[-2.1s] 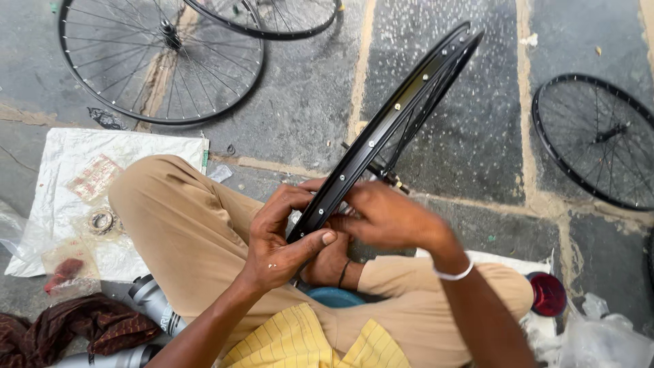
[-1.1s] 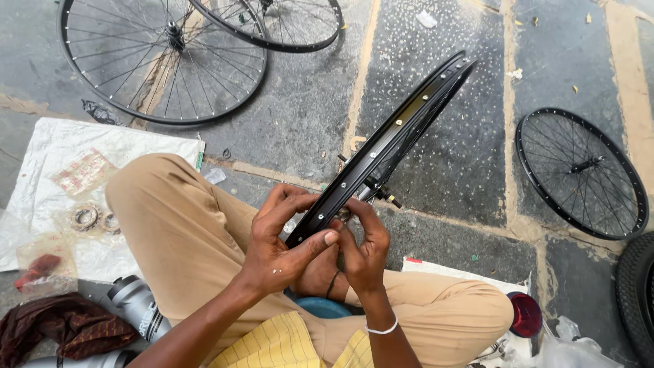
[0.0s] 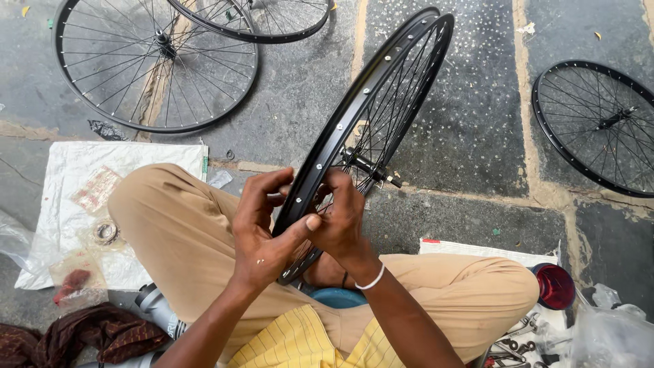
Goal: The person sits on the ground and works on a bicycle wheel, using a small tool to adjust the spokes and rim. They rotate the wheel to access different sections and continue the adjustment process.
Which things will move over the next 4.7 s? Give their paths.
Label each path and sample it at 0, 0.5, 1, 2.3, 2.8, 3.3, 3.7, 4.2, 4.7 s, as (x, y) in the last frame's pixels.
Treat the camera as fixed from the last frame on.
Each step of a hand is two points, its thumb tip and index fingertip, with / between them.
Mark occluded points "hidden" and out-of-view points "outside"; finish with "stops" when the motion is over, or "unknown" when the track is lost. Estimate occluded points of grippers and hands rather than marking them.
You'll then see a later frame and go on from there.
black spoked bicycle wheel: (366, 146) (363, 145) (371, 148) (368, 146) (365, 143) (364, 139) (364, 145) (369, 143) (349, 152)
small metal spoke wrench: hidden hidden hidden (334, 213) (336, 203) (338, 202) (340, 200) (342, 199) (351, 181)
left hand: (310, 217)/(286, 175) (324, 221)/(317, 182) (323, 211)/(302, 177) (324, 210)/(306, 178) (325, 203)/(306, 174) (329, 210)/(317, 181) (329, 215)/(318, 168) (335, 207)/(307, 173) (336, 188)/(318, 159)
right hand: (291, 209)/(318, 183) (304, 205)/(325, 195) (308, 201)/(331, 192) (308, 202)/(331, 191) (311, 192)/(333, 178) (331, 195)/(336, 176) (319, 202)/(322, 185) (315, 194)/(336, 182) (350, 195)/(365, 183)

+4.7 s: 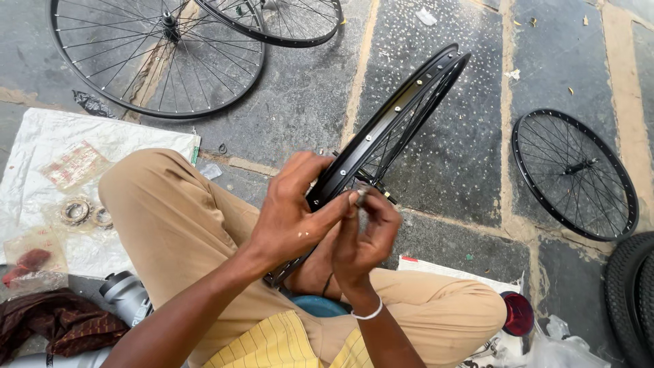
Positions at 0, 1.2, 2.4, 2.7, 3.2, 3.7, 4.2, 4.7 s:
black spoked bicycle wheel: (368, 166) (380, 160) (379, 157) (375, 156) (381, 159) (371, 162) (380, 163) (382, 163)
small metal spoke wrench: (361, 194) hidden hidden hidden (333, 200) (331, 202) (329, 204) hidden
left hand: (351, 199)/(336, 168) (330, 222)/(321, 187) (347, 222)/(319, 187) (346, 222)/(323, 184) (344, 228)/(335, 195) (354, 195)/(343, 161) (319, 236)/(308, 194) (319, 223)/(299, 193)
right hand: (359, 207)/(373, 198) (322, 201)/(340, 187) (356, 219)/(335, 176) (334, 197)/(341, 175) (331, 209)/(347, 188) (336, 206)/(342, 190) (313, 210)/(331, 190) (309, 212)/(330, 200)

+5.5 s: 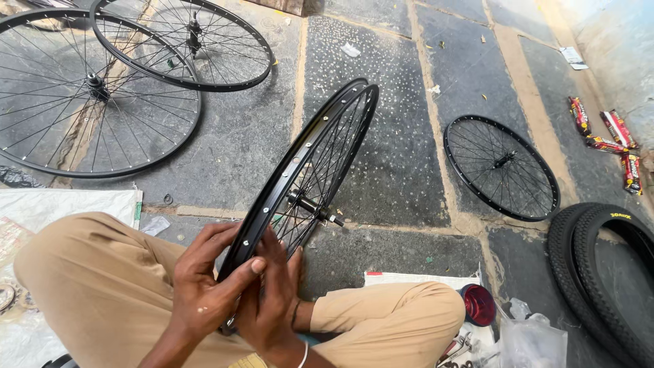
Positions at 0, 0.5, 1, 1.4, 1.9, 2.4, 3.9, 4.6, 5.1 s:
black spoked bicycle wheel: (304, 199) (302, 194) (289, 187) (282, 187) (282, 186) (293, 190) (303, 187) (301, 186) (298, 179)
left hand: (261, 262)/(251, 226) (266, 259)/(252, 237) (268, 258)/(259, 216) (268, 250)/(246, 216) (263, 252)/(247, 208) (275, 258)/(251, 220) (265, 262)/(245, 226) (271, 261)/(253, 235) (266, 260)/(247, 220)
right hand: (252, 264)/(263, 237) (267, 244)/(262, 226) (266, 241)/(273, 225) (257, 230)/(267, 214) (268, 236)/(268, 213) (252, 236)/(273, 220) (270, 238)/(277, 222) (280, 245)/(261, 231) (271, 227)/(267, 217)

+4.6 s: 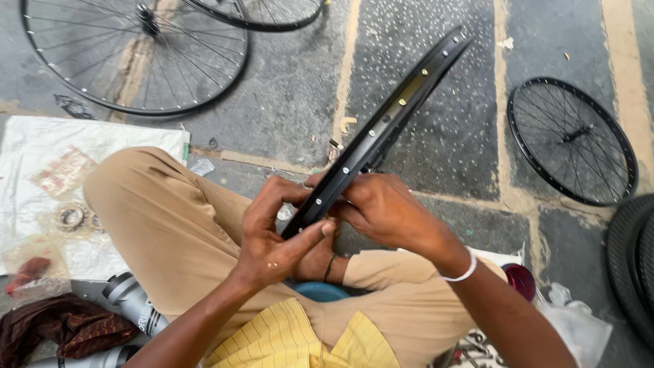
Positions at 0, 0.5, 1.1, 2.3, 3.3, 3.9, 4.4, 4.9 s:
black spoked bicycle wheel: (368, 151) (367, 143) (371, 155) (355, 151) (363, 153) (366, 151) (355, 149) (351, 149)
left hand: (328, 226)/(312, 197) (325, 224)/(310, 180) (325, 234)/(315, 197) (299, 222)/(283, 204) (314, 239)/(318, 203) (316, 222)/(304, 190) (313, 227)/(301, 205) (313, 224)/(311, 191)
right hand: (335, 210)/(317, 193) (328, 191)/(324, 179) (336, 218)/(342, 201) (309, 205)/(305, 198) (310, 207)/(327, 202) (307, 211)/(324, 200) (318, 206)/(319, 189) (312, 210)/(319, 193)

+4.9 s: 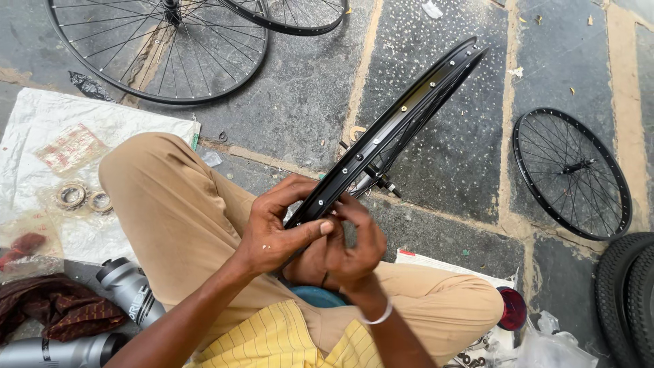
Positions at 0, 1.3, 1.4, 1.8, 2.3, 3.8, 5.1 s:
black spoked bicycle wheel: (376, 155) (388, 160) (389, 161) (382, 161) (381, 160) (379, 179) (375, 160)
left hand: (329, 226)/(330, 193) (331, 231)/(321, 193) (331, 230)/(321, 193) (345, 221)/(331, 173) (333, 212)/(315, 175) (364, 210)/(344, 165) (316, 235)/(307, 199)
right hand: (329, 212)/(338, 196) (331, 206)/(343, 196) (321, 210)/(343, 203) (340, 219)/(341, 203) (333, 211)/(333, 173) (338, 211)/(348, 200) (322, 210)/(329, 195)

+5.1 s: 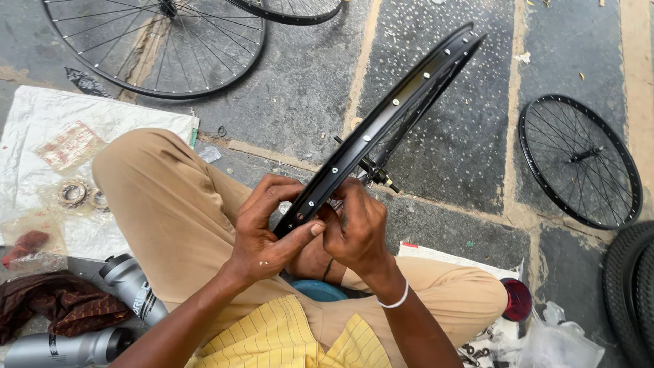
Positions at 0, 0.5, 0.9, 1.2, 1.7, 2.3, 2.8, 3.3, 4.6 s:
left hand: (316, 228)/(306, 191) (339, 203)/(330, 167) (314, 231)/(295, 192) (304, 237)/(290, 204) (313, 238)/(307, 191) (315, 230)/(298, 193) (317, 230)/(305, 199) (322, 232)/(308, 205) (317, 225)/(306, 190)
right hand: (322, 203)/(328, 187) (335, 207)/(338, 192) (307, 225)/(313, 193) (305, 224)/(302, 197) (303, 233)/(318, 213) (324, 221)/(325, 188) (315, 219)/(306, 178) (324, 223)/(310, 197) (319, 199)/(325, 176)

